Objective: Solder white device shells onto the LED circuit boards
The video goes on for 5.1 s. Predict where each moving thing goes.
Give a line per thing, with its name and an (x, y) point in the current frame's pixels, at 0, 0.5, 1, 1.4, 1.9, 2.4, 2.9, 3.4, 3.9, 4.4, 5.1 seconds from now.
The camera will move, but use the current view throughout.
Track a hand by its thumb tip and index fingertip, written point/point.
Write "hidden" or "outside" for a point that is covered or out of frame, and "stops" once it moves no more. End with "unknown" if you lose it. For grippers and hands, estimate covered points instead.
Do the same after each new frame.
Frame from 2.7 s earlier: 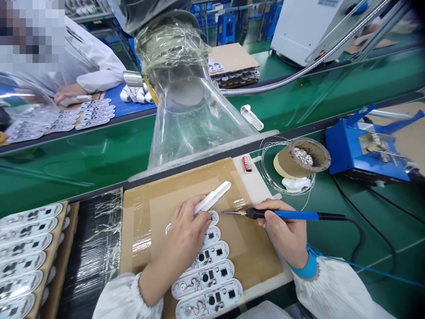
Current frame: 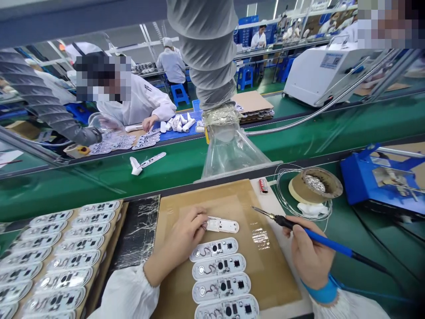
blue soldering iron: (309, 233) (269, 226) (278, 222) (281, 223) (283, 222) (295, 219) (304, 245) (298, 248) (295, 248) stops
white device shell: (219, 225) (234, 224) (242, 226) (246, 226) (247, 229) (245, 220) (235, 222) (234, 219) stops
left hand: (202, 223)/(208, 223) (217, 218)/(218, 223) (227, 222)/(230, 225) (230, 221)/(234, 225) (236, 234)/(236, 242) (231, 236)/(230, 244) (222, 238)/(229, 244) (226, 238)/(229, 243) stops
right hand: (293, 223)/(287, 219) (253, 217)/(248, 203) (258, 216)/(255, 208) (259, 216)/(257, 208) (261, 216)/(261, 207) (274, 210)/(273, 198) (284, 240)/(278, 232) (278, 244)/(273, 240) (274, 243)/(269, 240) stops

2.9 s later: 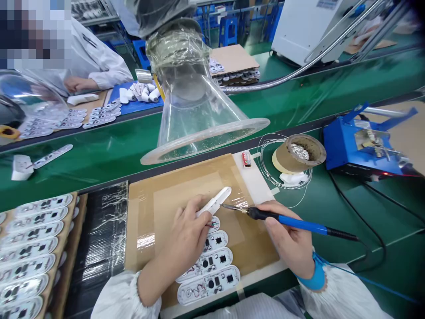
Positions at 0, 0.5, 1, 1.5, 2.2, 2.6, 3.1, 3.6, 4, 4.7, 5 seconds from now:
blue soldering iron: (284, 220) (278, 223) (274, 222) (275, 223) (274, 223) (273, 223) (273, 224) (274, 225) (275, 225) (274, 225) (278, 225)
right hand: (264, 216)/(258, 209) (257, 221)/(253, 217) (254, 220)/(249, 218) (255, 220)/(250, 217) (254, 220)/(249, 218) (254, 221)/(249, 218) (253, 221)/(247, 218) (254, 224)/(248, 221) (255, 222)/(249, 219) (254, 223)/(248, 221) (258, 223)/(252, 220)

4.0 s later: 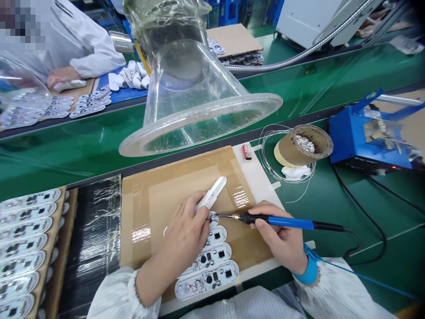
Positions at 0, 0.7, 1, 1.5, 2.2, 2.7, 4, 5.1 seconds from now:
blue soldering iron: (277, 222) (276, 221) (280, 222) (285, 218) (288, 219) (282, 221) (280, 222) (277, 225)
right hand: (255, 218)/(249, 216) (254, 219)/(248, 218) (258, 220)/(252, 217) (264, 214)/(258, 212) (267, 213)/(261, 211) (260, 218)/(256, 217) (258, 218)/(253, 216) (254, 222)/(248, 220)

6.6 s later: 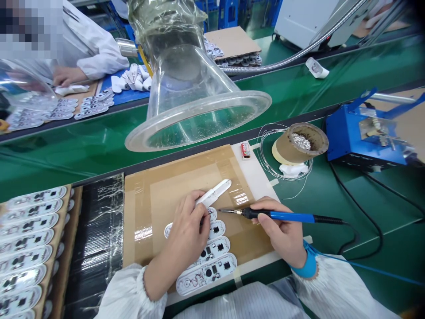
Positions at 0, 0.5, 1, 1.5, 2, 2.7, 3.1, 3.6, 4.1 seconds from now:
blue soldering iron: (278, 215) (306, 170) (297, 159) (298, 169) (272, 217) (273, 223) (275, 222) (277, 220) (280, 217)
right hand: (256, 213)/(251, 210) (286, 166)/(283, 163) (280, 156)/(277, 155) (279, 166)/(275, 164) (252, 214)/(246, 212) (252, 221)/(246, 217) (255, 219)/(248, 215) (257, 217)/(250, 213) (260, 212)/(254, 209)

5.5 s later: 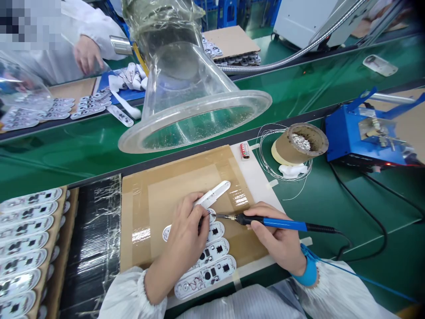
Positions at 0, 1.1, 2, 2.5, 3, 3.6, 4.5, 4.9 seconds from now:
blue soldering iron: (272, 222) (277, 219) (278, 216) (279, 217) (275, 223) (277, 223) (274, 222) (273, 222)
right hand: (251, 220)/(244, 217) (256, 215)/(250, 212) (258, 212)/(253, 209) (260, 213)/(254, 211) (254, 221)/(248, 218) (256, 220)/(250, 217) (252, 220)/(246, 217) (252, 220)/(245, 217)

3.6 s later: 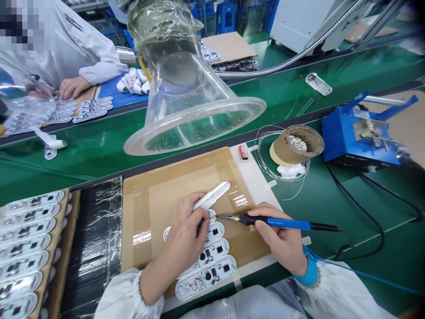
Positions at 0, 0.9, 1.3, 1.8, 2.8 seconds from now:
blue soldering iron: (275, 222) (272, 221) (272, 222) (274, 221) (286, 221)
right hand: (255, 220)/(249, 217) (251, 220)/(245, 217) (251, 220)/(244, 217) (253, 219)/(247, 216) (265, 213)/(259, 210)

